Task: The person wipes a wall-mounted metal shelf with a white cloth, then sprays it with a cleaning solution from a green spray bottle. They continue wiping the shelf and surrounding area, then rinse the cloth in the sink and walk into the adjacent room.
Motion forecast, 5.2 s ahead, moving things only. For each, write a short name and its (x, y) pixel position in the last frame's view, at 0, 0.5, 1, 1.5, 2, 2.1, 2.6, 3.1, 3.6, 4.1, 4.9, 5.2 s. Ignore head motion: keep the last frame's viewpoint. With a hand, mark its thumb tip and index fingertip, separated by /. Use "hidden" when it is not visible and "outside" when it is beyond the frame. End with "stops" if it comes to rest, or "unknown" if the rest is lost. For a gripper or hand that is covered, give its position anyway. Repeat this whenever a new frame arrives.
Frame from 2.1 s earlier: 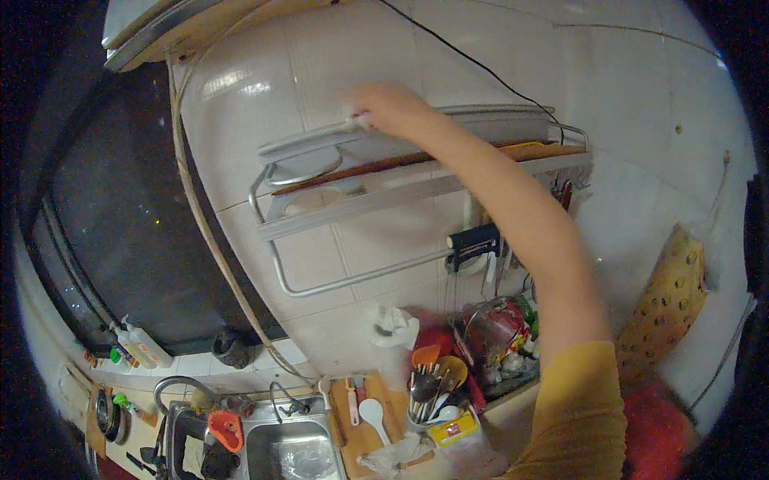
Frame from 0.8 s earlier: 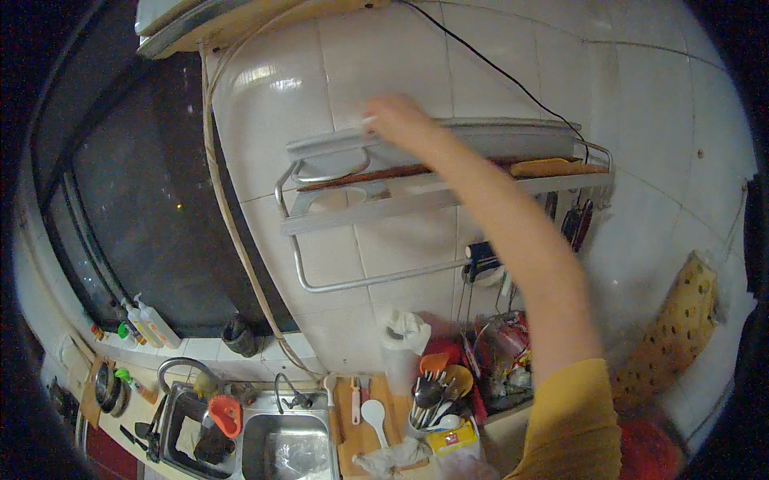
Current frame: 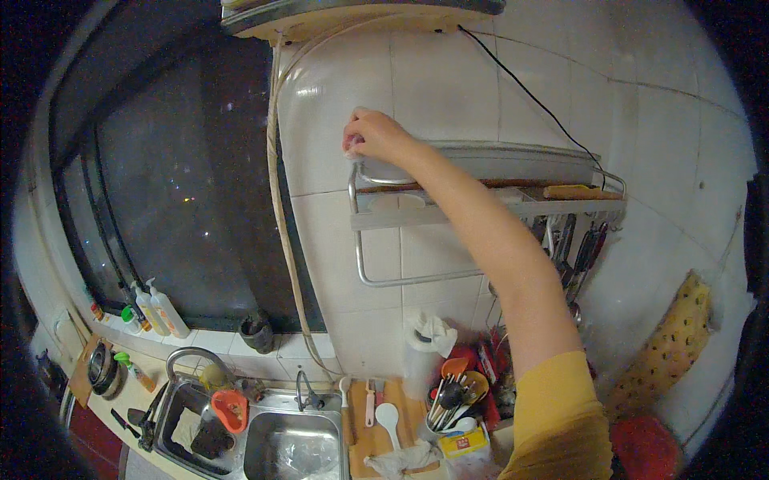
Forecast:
small crumpled white cloth: (356, 148) (499, 139) (355, 145) (490, 135) (508, 269) (517, 258) (529, 158) (484, 136) (423, 144) (486, 142) (532, 146) (472, 142)
right hand: (354, 149)/(352, 143) (505, 146)/(503, 137) (362, 150)/(356, 137) (494, 143)/(495, 128) (511, 285)/(519, 261) (524, 274)/(530, 256) (530, 158)/(538, 151) (487, 142)/(490, 130) (429, 143)/(423, 137) (492, 146)/(485, 139) (544, 149)/(544, 148) (483, 145)/(485, 142)

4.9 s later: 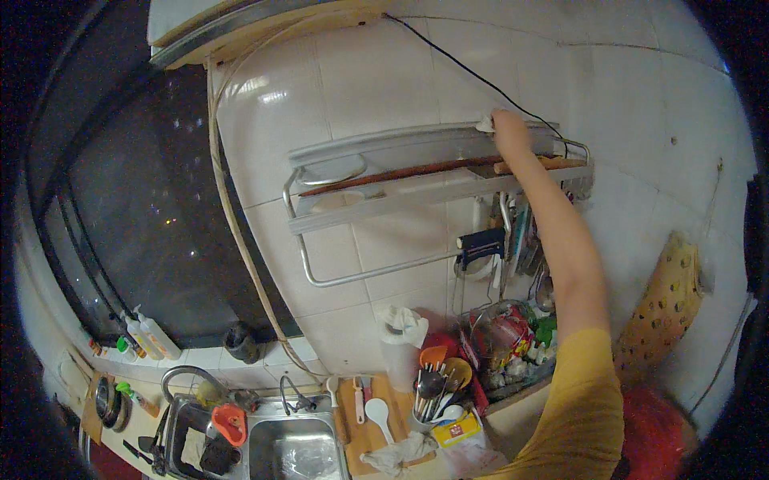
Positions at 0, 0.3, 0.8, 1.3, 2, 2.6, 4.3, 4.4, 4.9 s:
small crumpled white cloth: (485, 122) (420, 128) (303, 147) (303, 141) (403, 310) (401, 249) (265, 463) (253, 458) (247, 470)
left hand: outside outside outside outside outside outside outside/(261, 465) (253, 475)/(246, 460) (247, 473)/(247, 466)
right hand: (499, 124)/(498, 123) (431, 129)/(433, 125) (307, 148)/(306, 138) (300, 141)/(292, 137) (405, 313)/(410, 296) (410, 259)/(404, 253) (268, 465)/(264, 454) (251, 458)/(251, 453) (252, 473)/(252, 468)

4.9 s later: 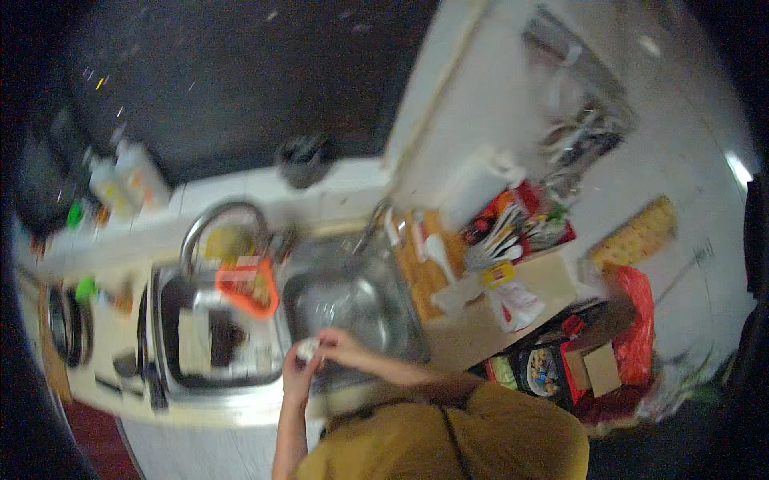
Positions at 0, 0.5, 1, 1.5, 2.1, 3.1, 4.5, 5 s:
small crumpled white cloth: (308, 350) (286, 342) (308, 272) (305, 243) stops
larger white cloth: (458, 294) (458, 294) (458, 294) (458, 294) (458, 294) (458, 294) (489, 261) (562, 141)
left hand: (321, 355)/(313, 345) (293, 345)/(290, 334) (307, 273)/(303, 270) (306, 276)/(296, 270) (191, 286)/(199, 281) (207, 277)/(217, 285) (351, 351)/(350, 341) (412, 359)/(407, 350)
right hand: (317, 353)/(314, 346) (321, 336)/(317, 330) (347, 337)/(343, 329) (306, 241)/(310, 234) (257, 269)/(251, 267) (250, 286)/(242, 285) (496, 256)/(499, 254) (568, 119)/(569, 116)

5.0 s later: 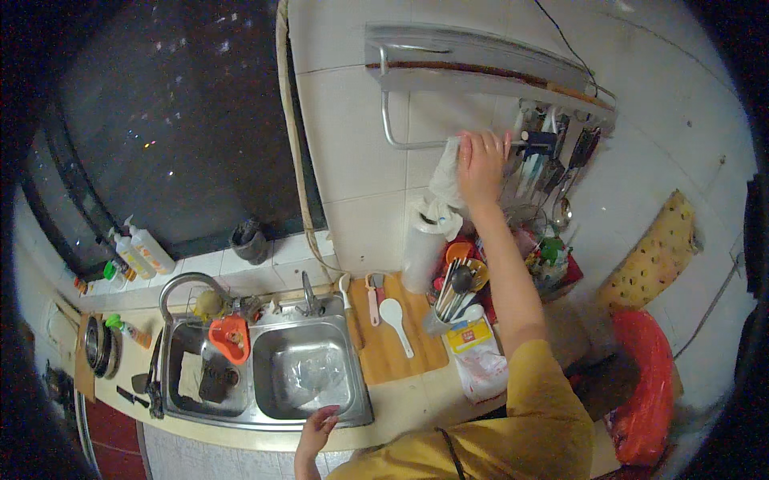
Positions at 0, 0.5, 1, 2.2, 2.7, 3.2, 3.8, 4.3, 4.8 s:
larger white cloth: (448, 174) (449, 177) (398, 186) (472, 142) (474, 105) (499, 35) (375, 27) (539, 60) (543, 68)
left hand: (337, 418)/(336, 409) (327, 405)/(328, 396) (327, 396)/(330, 389) (312, 396)/(315, 392) (322, 404)/(323, 397) (338, 397)/(339, 392) (322, 410)/(322, 404) (316, 410)/(316, 405) (328, 408)/(327, 399)
right hand: (463, 141)/(467, 136) (448, 150)/(456, 138) (395, 161)/(402, 149) (484, 96)/(486, 83) (496, 91)/(496, 82) (510, 11)/(510, 7) (372, 30)/(366, 19) (540, 55)/(537, 45) (548, 63)/(552, 56)

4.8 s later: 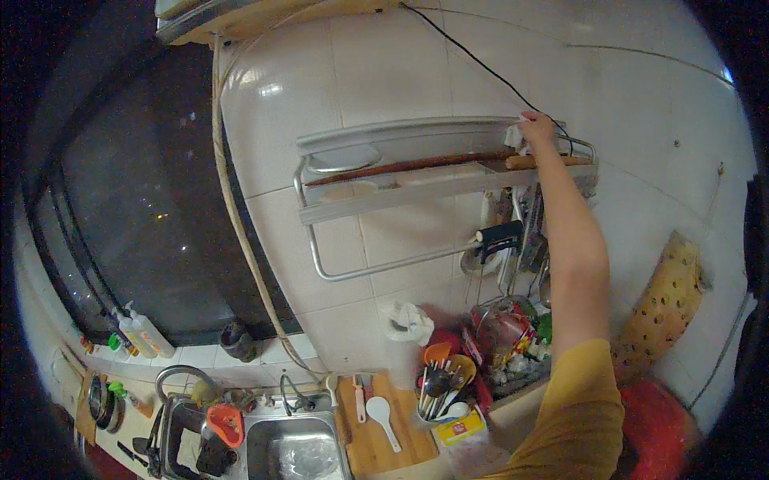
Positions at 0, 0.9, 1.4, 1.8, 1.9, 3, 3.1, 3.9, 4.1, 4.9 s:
larger white cloth: (515, 134) (477, 158) (398, 167) (405, 113) (356, 127) (310, 180) (304, 165) (340, 177) (290, 204) (403, 173)
long dark wooden rolling pin: (433, 161) (433, 161) (448, 161) (430, 158) (430, 158) (430, 158) (430, 158) (415, 165) (364, 184) (431, 169)
left hand: outside outside outside outside outside (295, 473)/(299, 471) (300, 475)/(303, 471) (297, 477)/(301, 474) (296, 477)/(300, 472) (306, 476)/(312, 470)
right hand: (522, 126)/(526, 116) (490, 150)/(490, 144) (390, 164)/(397, 142) (400, 109)/(403, 88) (349, 118)/(350, 101) (307, 162)/(303, 158) (302, 147)/(299, 141) (329, 195)/(329, 192) (301, 222)/(300, 217) (391, 185)/(412, 178)

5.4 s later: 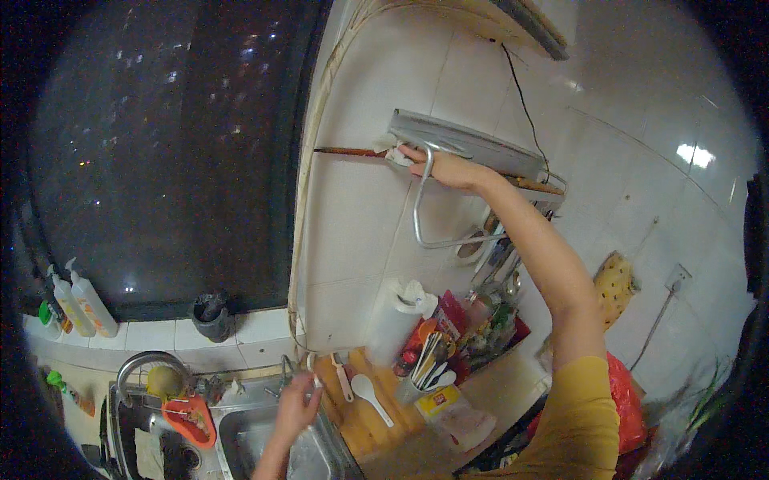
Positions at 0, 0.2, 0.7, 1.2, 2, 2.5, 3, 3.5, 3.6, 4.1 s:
larger white cloth: (395, 154) (391, 158) (398, 159) (392, 152) (378, 165) (413, 173) (379, 152) (487, 172) (490, 175) (439, 177)
long dark wooden rolling pin: (427, 160) (419, 163) (423, 160) (427, 161) (466, 164) (467, 166) (461, 159) (475, 155) (479, 156) (473, 157)
left hand: (319, 391)/(316, 375) (333, 255)/(337, 224) (393, 157)/(396, 147) (372, 157)/(380, 141) (365, 163)/(375, 150) (408, 166)/(406, 161) (369, 141)/(365, 130) (479, 165)/(484, 164) (478, 176)/(484, 176) (438, 172)/(437, 172)
right hand: (409, 171)/(404, 152) (405, 172)/(397, 151) (426, 173)/(421, 172) (439, 180)/(423, 157) (489, 172)/(485, 160) (490, 175)/(489, 164) (482, 168)/(483, 159) stops

